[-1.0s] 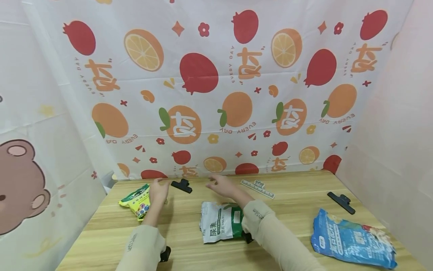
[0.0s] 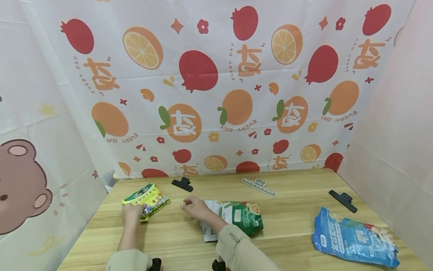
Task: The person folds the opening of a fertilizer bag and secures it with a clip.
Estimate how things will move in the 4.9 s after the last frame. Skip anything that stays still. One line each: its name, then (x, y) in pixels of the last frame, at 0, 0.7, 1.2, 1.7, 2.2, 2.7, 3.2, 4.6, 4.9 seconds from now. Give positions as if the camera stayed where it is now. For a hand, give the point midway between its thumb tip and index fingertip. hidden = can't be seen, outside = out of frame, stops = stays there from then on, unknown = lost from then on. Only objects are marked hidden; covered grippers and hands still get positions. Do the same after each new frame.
yellow fertilizer bag: (147, 201) (158, 207) (158, 206) (160, 207) (161, 205) stops
left hand: (128, 208) (138, 214) unknown
right hand: (169, 205) (162, 207) (162, 209) (163, 211) (163, 206) (164, 203) (165, 204) (168, 185) (162, 192)

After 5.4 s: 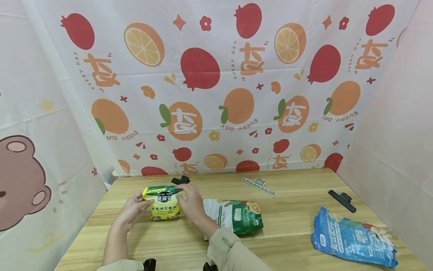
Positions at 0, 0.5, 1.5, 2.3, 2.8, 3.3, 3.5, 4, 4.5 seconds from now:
left hand: (139, 196) (137, 194) (145, 195) (153, 198) (153, 199) (150, 200) (145, 200) (140, 202) (139, 202)
right hand: (162, 192) (163, 192) (163, 194) (157, 196) (157, 197) (158, 199) (159, 199) stops

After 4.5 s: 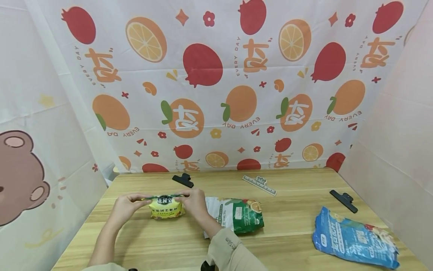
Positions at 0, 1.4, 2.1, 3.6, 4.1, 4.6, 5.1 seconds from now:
black bag clip: (183, 181) (183, 181) (182, 179) (184, 184) (185, 189) (185, 191) (186, 194)
right hand: (162, 197) (160, 194) (173, 186) (178, 200) (175, 189) (177, 191) (176, 193)

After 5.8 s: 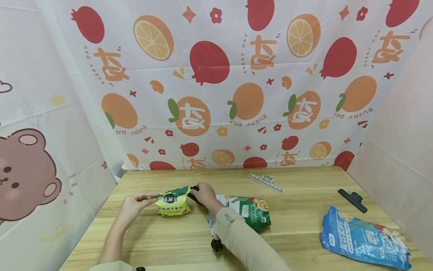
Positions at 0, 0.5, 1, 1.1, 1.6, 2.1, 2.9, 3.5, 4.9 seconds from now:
black bag clip: (194, 193) (193, 185) (192, 173) (189, 172) (175, 179) (168, 186) (165, 189) (164, 190) (170, 191)
right hand: (180, 190) (180, 182) (179, 171) (176, 170) (162, 178) (156, 183) (154, 188) (153, 189) (167, 193)

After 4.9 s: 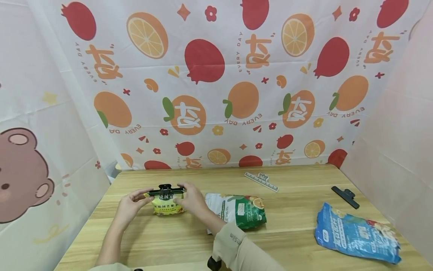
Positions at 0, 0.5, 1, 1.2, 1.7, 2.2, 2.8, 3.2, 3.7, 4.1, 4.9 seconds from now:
yellow fertilizer bag: (168, 204) (168, 203) (168, 202) (168, 201) (169, 197) (167, 203) (160, 207) stops
black bag clip: (166, 190) (166, 188) (167, 186) (167, 186) (171, 180) (169, 186) (165, 189) stops
left hand: (140, 193) (141, 192) (146, 203) (146, 202) (147, 200) (145, 204) (138, 204) (136, 205) (135, 200) (177, 191) (221, 240)
right hand: (162, 193) (166, 194) (167, 199) (166, 203) (166, 203) (165, 207) (158, 210) (156, 211) (163, 208) (185, 193) (216, 197)

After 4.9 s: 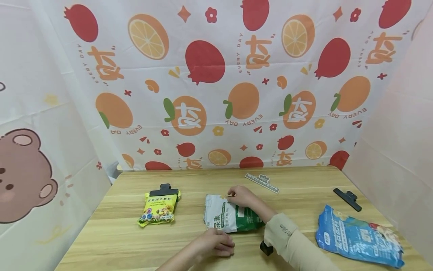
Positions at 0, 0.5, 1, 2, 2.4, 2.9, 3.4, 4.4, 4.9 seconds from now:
green and white fertilizer bag: (234, 215) (234, 214) (234, 214) (233, 212) (232, 207) (234, 198) (234, 192) (231, 195) (231, 199)
left hand: (220, 241) (218, 229) (216, 228) (217, 227) (215, 222) (212, 209) (208, 195) (201, 189) (211, 187)
right hand: (216, 198) (217, 198) (215, 198) (216, 195) (219, 188) (227, 176) (239, 171) (237, 178) (235, 184)

